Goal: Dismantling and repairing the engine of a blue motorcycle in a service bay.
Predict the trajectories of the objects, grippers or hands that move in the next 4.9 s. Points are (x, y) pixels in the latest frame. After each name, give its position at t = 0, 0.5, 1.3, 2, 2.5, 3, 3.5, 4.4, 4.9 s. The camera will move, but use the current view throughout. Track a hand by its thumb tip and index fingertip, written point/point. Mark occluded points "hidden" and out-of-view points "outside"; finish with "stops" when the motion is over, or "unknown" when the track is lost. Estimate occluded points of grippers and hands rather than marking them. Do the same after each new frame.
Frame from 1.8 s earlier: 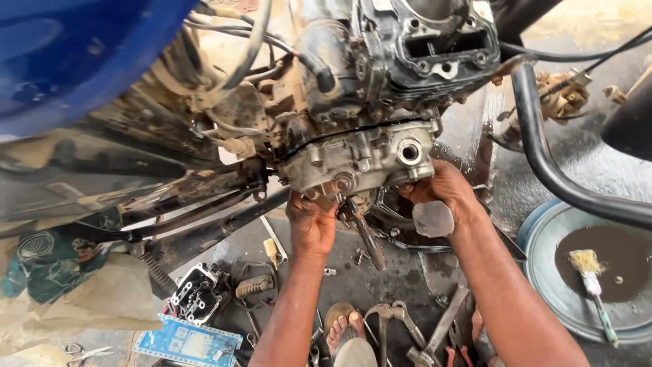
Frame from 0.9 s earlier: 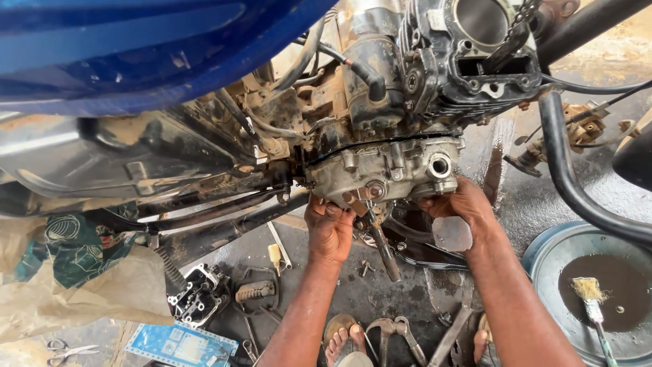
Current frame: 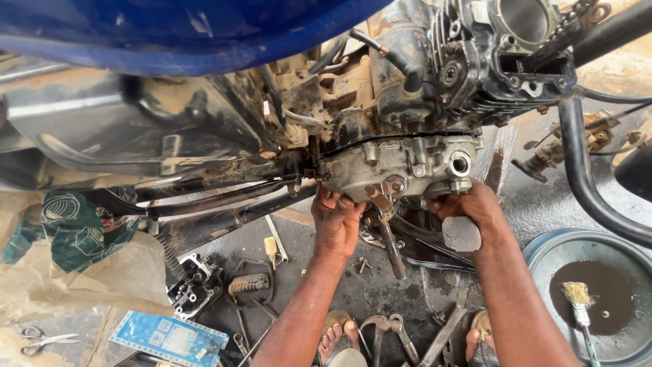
grey metal engine clutch cover: (399, 169) (401, 170) (401, 169) (400, 167) (401, 164) (402, 162) stops
left hand: (346, 203)/(337, 172) (346, 202)/(338, 172) (346, 201)/(339, 173) (347, 200)/(339, 171) (350, 198)/(339, 170) (348, 194)/(337, 168) (348, 192)/(337, 165) (346, 190)/(338, 164) (342, 189)/(333, 173)
right hand: (451, 180)/(445, 180) (450, 176)/(445, 177) (451, 166)/(446, 168) (449, 167)/(444, 172) (450, 163)/(445, 168) (451, 162)/(442, 166) (447, 161)/(440, 167) (449, 157)/(435, 157) (458, 167)/(449, 160)

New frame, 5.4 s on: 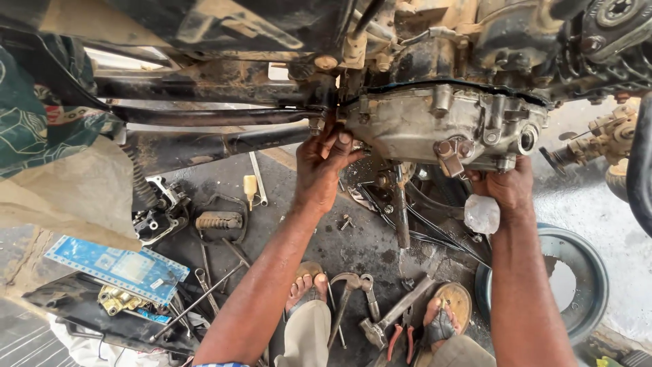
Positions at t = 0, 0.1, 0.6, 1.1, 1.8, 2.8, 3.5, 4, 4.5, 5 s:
grey metal engine clutch cover: (442, 128) (442, 126) (437, 134) (441, 136) (453, 133) (453, 135) (454, 137) (445, 136) stops
left hand: (344, 139)/(347, 127) (345, 136)/(347, 129) (362, 156)/(339, 111) (376, 170)/(344, 111) (373, 168)/(345, 115) (376, 163)/(356, 127) (382, 164)/(354, 117) (373, 160)/(354, 121) (366, 142)/(354, 122) (366, 148)/(353, 121)
right hand: (485, 149)/(480, 143) (492, 164)/(486, 141) (521, 171)/(513, 132) (538, 156)/(558, 116) (511, 181)/(564, 124) (489, 187)/(558, 131) (493, 181)/(562, 125) (503, 185)/(572, 151) (508, 158)/(544, 143) (409, 193)/(390, 186)

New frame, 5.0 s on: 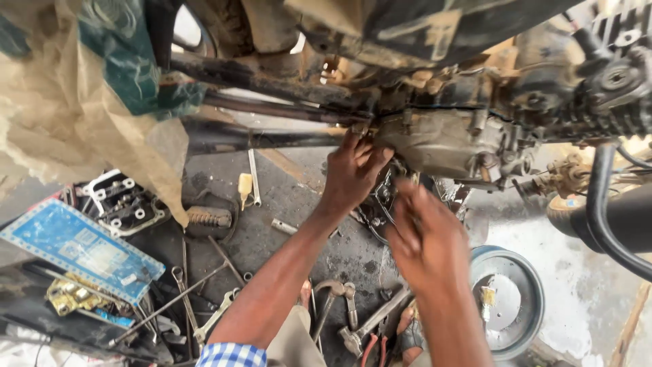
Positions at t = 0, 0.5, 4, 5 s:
grey metal engine clutch cover: (455, 146) (466, 150) (437, 123) (418, 134)
left hand: (388, 149)/(376, 125) (344, 177)/(335, 153) (393, 110)/(358, 103) (356, 239)/(347, 241)
right hand: (430, 190)/(410, 184) (410, 130)/(391, 131) (542, 278)/(540, 274) (434, 306)/(428, 286)

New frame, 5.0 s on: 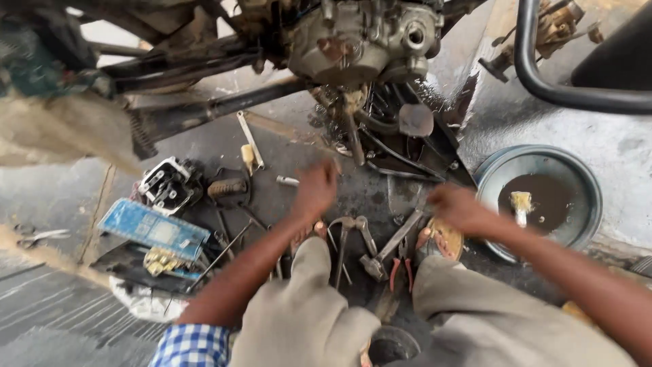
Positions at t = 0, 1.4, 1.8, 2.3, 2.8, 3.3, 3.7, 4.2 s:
grey metal engine clutch cover: (362, 46) (390, 53) (388, 58) (386, 55) (390, 67) (390, 62) (394, 73) (389, 61)
metal-handled club hammer: (395, 241) (395, 241) (395, 241) (395, 241) (395, 241) (395, 241) (395, 241) (409, 246)
left hand: (334, 167)/(330, 173) (320, 96)/(300, 68) (320, 98)/(300, 83) (315, 91)/(292, 56) (319, 88)/(290, 58) (321, 88)/(294, 57) (332, 88)/(303, 62) (321, 90)/(293, 62)
right hand: (437, 214)/(431, 198) (404, 86)/(458, 4) (400, 82)/(458, 14) (394, 81)/(446, 8) (401, 90)/(455, 21) (402, 90)/(460, 16) (467, 109)/(516, 93) (401, 252)/(420, 259)

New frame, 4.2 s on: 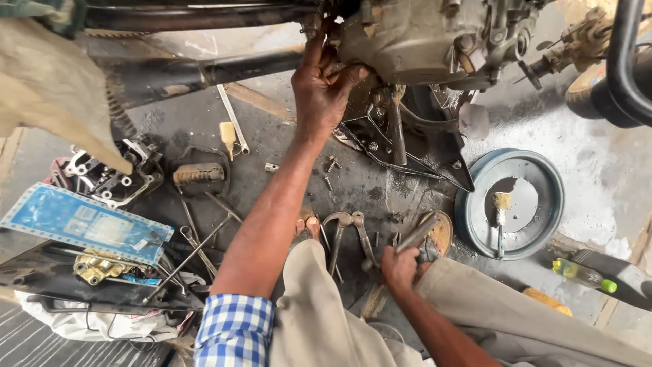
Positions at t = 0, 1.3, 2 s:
metal-handled club hammer: (405, 244) (416, 234) (408, 232)
left hand: (362, 67)/(328, 24) (364, 66)/(334, 17) (369, 65)/(333, 7)
right hand: (391, 248)/(408, 255) (410, 212)/(395, 212) (405, 170)/(388, 194)

